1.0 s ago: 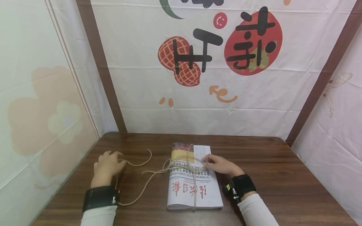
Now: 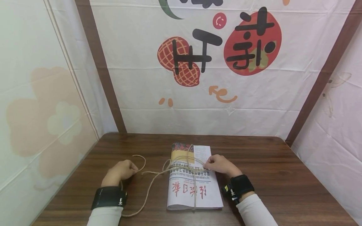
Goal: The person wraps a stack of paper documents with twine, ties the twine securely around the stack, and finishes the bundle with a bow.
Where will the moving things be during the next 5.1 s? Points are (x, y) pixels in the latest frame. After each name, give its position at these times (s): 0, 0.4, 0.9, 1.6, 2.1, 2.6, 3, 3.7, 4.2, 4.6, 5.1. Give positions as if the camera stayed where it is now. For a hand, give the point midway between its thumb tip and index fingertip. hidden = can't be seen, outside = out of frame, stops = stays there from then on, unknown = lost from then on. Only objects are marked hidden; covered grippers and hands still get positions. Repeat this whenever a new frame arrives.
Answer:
tan twine: (165, 170) (166, 170) (168, 169) (172, 167) (174, 166) (176, 166) (178, 166) (181, 166) (183, 167) stops
left hand: (130, 171) (131, 166) (139, 153) (151, 152) (159, 147) (160, 146) (164, 159) (166, 162) (170, 164) stops
right hand: (197, 166) (196, 164) (196, 158) (195, 157) (195, 156) (195, 155) (195, 156) (195, 158) (194, 158) (195, 157) (186, 163)

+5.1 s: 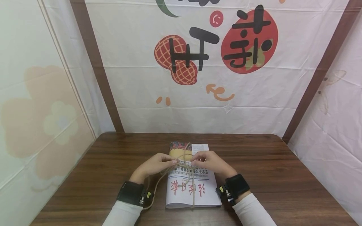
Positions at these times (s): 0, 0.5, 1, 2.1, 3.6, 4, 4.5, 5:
left hand: (170, 162) (166, 159) (150, 157) (108, 151) (108, 147) (158, 154) (165, 159) (157, 157)
right hand: (184, 162) (182, 165) (186, 159) (228, 146) unknown

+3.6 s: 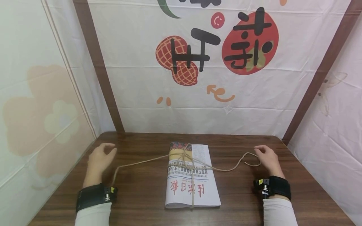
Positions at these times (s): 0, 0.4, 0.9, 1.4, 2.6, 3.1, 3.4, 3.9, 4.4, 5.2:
tan twine: (186, 159) (186, 159) (185, 160) (187, 160) (188, 165) (188, 164) (188, 165) stops
left hand: (109, 146) (158, 153) (165, 159) (157, 156) (165, 164) (166, 164) (164, 165) (161, 166) (160, 166) (136, 170)

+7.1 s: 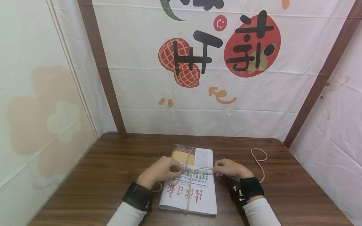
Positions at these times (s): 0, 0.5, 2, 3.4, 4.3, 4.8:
left hand: (175, 173) (178, 172) (162, 172) (178, 161) stops
right hand: (207, 171) (207, 171) (205, 168) (204, 168) (206, 169) (218, 164)

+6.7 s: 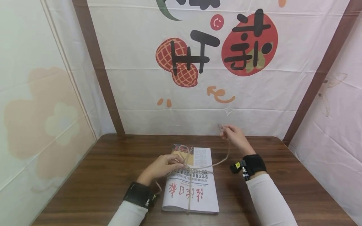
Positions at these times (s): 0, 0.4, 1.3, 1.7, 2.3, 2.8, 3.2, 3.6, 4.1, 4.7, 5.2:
left hand: (176, 165) (175, 165) (176, 165) (176, 165) (177, 164) (178, 163) (181, 162) (182, 164) (182, 164) (169, 157) (163, 165)
right hand: (215, 126) (192, 131) (205, 159) (199, 150) (186, 157) (193, 159) (190, 161) (186, 162) (186, 162) (190, 162) (191, 163)

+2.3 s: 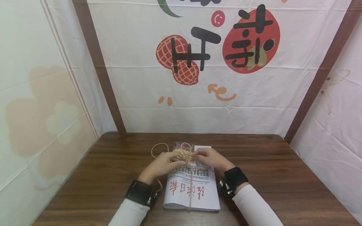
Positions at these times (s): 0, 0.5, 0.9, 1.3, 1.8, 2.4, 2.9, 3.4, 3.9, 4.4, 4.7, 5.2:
left hand: (178, 162) (179, 161) (182, 160) (183, 162) (183, 163) (170, 155) (164, 163) (155, 162) (141, 144) (145, 140) (150, 141) (159, 140)
right hand: (187, 156) (193, 157) (191, 159) (187, 160) (187, 160) (191, 161) stops

